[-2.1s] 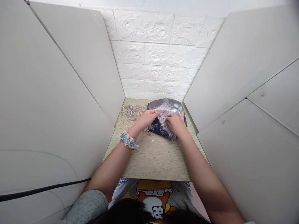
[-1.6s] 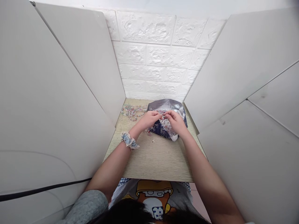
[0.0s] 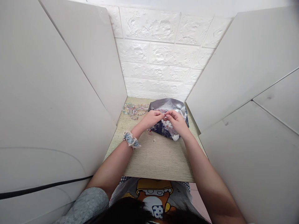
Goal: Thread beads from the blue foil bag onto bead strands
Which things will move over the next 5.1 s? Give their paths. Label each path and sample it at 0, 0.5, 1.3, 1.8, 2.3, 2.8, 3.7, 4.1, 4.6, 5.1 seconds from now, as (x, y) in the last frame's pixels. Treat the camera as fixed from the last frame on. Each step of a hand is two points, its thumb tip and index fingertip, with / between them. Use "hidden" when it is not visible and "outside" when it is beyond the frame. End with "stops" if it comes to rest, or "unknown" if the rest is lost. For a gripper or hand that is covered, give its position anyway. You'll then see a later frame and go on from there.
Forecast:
left hand: (166, 115)/(162, 122) (165, 114)/(163, 120) (165, 113)/(162, 118) (163, 110)/(160, 115) (167, 113)/(165, 117) (167, 112)/(165, 116) (167, 113)/(164, 117) (165, 113)/(163, 117) (166, 113)/(164, 118) (166, 114)/(162, 120)
right hand: (166, 115)/(165, 115) (166, 117)/(165, 118) (170, 119)/(168, 120) (170, 119)/(169, 122) (169, 111)/(167, 113) (168, 112)/(167, 113) (167, 112)/(166, 114) (167, 112)/(166, 113) (165, 113)/(163, 115) (167, 116)/(163, 117)

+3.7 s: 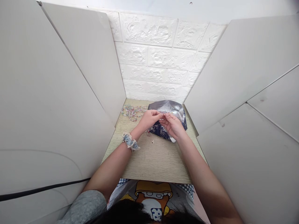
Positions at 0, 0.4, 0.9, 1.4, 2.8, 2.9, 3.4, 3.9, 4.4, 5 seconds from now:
left hand: (165, 115)/(162, 119) (164, 114)/(161, 119) (164, 115)/(162, 120) (165, 116)/(161, 121) (160, 113)/(161, 117) (160, 113)/(161, 117) (161, 117)/(160, 121) (165, 118)/(162, 124) (163, 119)/(161, 125) (165, 119)/(158, 125)
right hand: (166, 114)/(164, 115) (166, 114)/(164, 115) (164, 115)/(162, 116) (165, 118)/(162, 119) (166, 123)/(164, 125) (166, 123)/(164, 125) (165, 118)/(163, 118) (165, 117)/(165, 117) (164, 118)/(164, 117) (165, 119)/(162, 119)

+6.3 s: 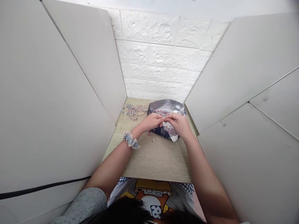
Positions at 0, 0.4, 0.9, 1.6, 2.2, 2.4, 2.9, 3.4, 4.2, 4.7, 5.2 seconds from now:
left hand: (167, 118)/(161, 127) (166, 116)/(164, 122) (164, 119)/(165, 123) (159, 114)/(158, 117) (163, 117)/(163, 121) (164, 117)/(163, 121) (166, 116)/(164, 121) (165, 116)/(164, 121) (166, 116)/(163, 122) (166, 116)/(161, 124) (167, 115)/(166, 122)
right hand: (166, 119)/(165, 120) (167, 118)/(165, 121) (169, 118)/(168, 119) (173, 124)/(171, 128) (170, 120)/(168, 122) (169, 116)/(167, 117) (167, 116)/(166, 115) (167, 116)/(166, 116) (166, 117)/(165, 117) (164, 119)/(165, 120) (176, 111)/(176, 113)

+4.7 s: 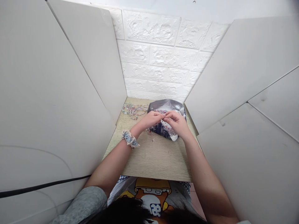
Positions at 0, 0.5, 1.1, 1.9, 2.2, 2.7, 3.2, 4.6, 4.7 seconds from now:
left hand: (166, 115)/(161, 123) (167, 114)/(166, 121) (161, 109)/(158, 115) (167, 117)/(168, 121) (165, 113)/(166, 118) (160, 112)/(162, 116) (161, 111)/(162, 115) (161, 117)/(161, 119) (161, 117)/(162, 120)
right hand: (165, 119)/(165, 120) (177, 111)/(176, 112) (201, 107)/(200, 110) (168, 116)/(166, 117) (172, 113)/(169, 114) (166, 119)/(164, 120) (164, 120)/(162, 121) (169, 111)/(169, 111) (169, 111)/(169, 112)

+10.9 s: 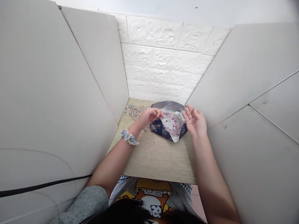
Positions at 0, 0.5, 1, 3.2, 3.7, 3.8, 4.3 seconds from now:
pink bead strand on clear thread: (149, 127) (151, 128) (152, 128) (156, 127) (154, 128) (150, 131) (148, 130)
left hand: (156, 115)/(157, 118) (166, 115)/(163, 120) (167, 119)/(162, 123) (144, 115)/(147, 115) (149, 107)/(156, 102) (146, 100)/(158, 99) (158, 108)/(160, 112)
right hand: (194, 109)/(195, 111) (190, 109)/(190, 110) (166, 116)/(164, 115) unknown

